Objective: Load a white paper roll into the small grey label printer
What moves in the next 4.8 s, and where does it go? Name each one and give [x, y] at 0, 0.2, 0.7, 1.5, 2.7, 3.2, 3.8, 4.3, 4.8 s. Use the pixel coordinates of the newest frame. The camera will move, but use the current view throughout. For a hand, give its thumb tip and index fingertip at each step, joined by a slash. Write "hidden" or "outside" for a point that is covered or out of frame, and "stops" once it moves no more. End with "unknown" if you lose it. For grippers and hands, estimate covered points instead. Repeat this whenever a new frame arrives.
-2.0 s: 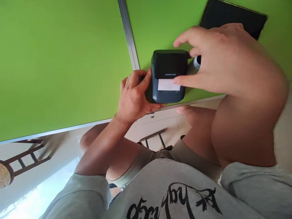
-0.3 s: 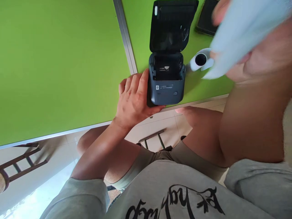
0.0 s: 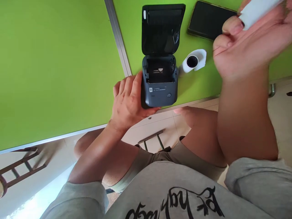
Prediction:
white paper roll with narrow core: [259, 11] [225, 23] [221, 27] [211, 36] stops
white paper roll with wide black core: [192, 62] [192, 62] [192, 62] [192, 64] [159, 71] [161, 79] [163, 87] stops
left hand: [164, 109]/[144, 72] [164, 109]/[144, 72] [164, 109]/[144, 72] [166, 109]/[145, 72] [164, 108]/[143, 71] [159, 107]/[158, 84] [160, 107]/[157, 83] [162, 108]/[154, 77] [165, 109]/[147, 69]
right hand: [286, 6]/outside [205, 33]/[213, 22] unknown

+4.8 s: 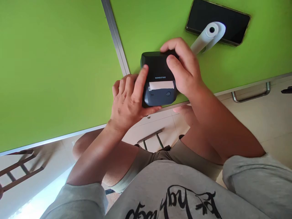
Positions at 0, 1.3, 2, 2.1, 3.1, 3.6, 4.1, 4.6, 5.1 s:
white paper roll with wide black core: [162, 85] [162, 85] [162, 85] [162, 85] [163, 75] [196, 37] [205, 55] [185, 54] [188, 53]
left hand: [165, 108]/[145, 68] [164, 105]/[145, 73] [166, 105]/[143, 73] [165, 104]/[143, 73] [166, 107]/[143, 74] [166, 107]/[145, 69] [159, 107]/[155, 76] [159, 108]/[154, 82] [160, 107]/[152, 74]
right hand: [167, 55]/[159, 57] [177, 49]/[163, 52] [164, 80]/[164, 51] [166, 76]/[168, 48] [165, 75]/[160, 70] [202, 44]/[197, 22] [175, 63]/[178, 57] [176, 63]/[182, 46] [212, 53]/[214, 32]

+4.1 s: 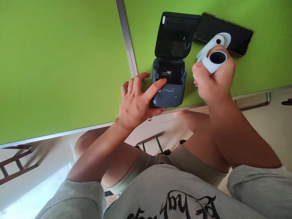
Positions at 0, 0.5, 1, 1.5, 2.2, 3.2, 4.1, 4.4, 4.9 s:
small grey label printer: [169, 80] [166, 82] stops
white paper roll with narrow core: [214, 45] [214, 45] [214, 45] [195, 55] [171, 69] [166, 85] [168, 91] stops
white paper roll with wide black core: [211, 63] [192, 61] [195, 60] stops
left hand: [164, 109]/[162, 79] [163, 110]/[161, 85] [164, 110]/[160, 77] [163, 110]/[160, 77] [161, 107]/[159, 76] [160, 107]/[163, 88] [160, 109]/[162, 80] [160, 110]/[160, 81] [164, 106]/[153, 73]
right hand: [183, 68]/[185, 63] [183, 68]/[189, 54] [219, 61]/[221, 43] unknown

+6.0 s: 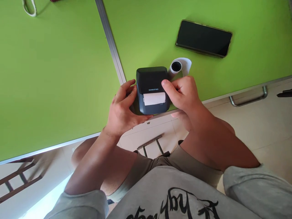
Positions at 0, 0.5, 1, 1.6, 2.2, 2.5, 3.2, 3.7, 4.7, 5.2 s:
white paper roll with narrow core: [154, 99] [154, 99] [150, 85] [153, 84] [238, 30] [219, 41] [192, 57] stops
white paper roll with wide black core: [177, 68] [177, 68] [177, 68] [177, 68] [177, 68] [177, 68] [177, 68] [175, 67] [162, 75] [149, 81]
left hand: [155, 116]/[143, 88] [155, 115]/[140, 81] [159, 118]/[141, 78] [159, 118]/[142, 79] [159, 118]/[140, 78] [160, 119]/[140, 78] [159, 118]/[138, 79] stops
right hand: [158, 81]/[181, 96] [159, 92]/[177, 98] [156, 73]/[159, 77] [157, 85]/[152, 81] [232, 32]/[220, 36] unknown

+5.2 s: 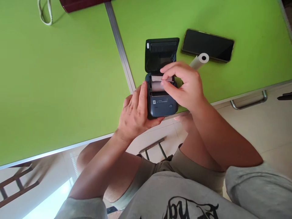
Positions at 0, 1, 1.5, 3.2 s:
white paper roll with wide black core: [160, 84] [162, 92] [165, 98] [165, 98]
left hand: [163, 117]/[147, 83] [160, 116]/[158, 99] [160, 117]/[157, 89] [129, 95]/[108, 99]
right hand: [164, 82]/[162, 85] [179, 69]/[179, 50] [166, 77]/[166, 69] [166, 81]/[163, 76]

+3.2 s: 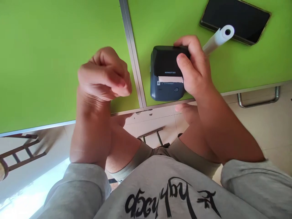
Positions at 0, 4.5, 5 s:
small grey label printer: [168, 73] [168, 66] [168, 66]
right hand: [176, 55]/[172, 51] [165, 90]/[164, 94] [162, 91]/[158, 81]

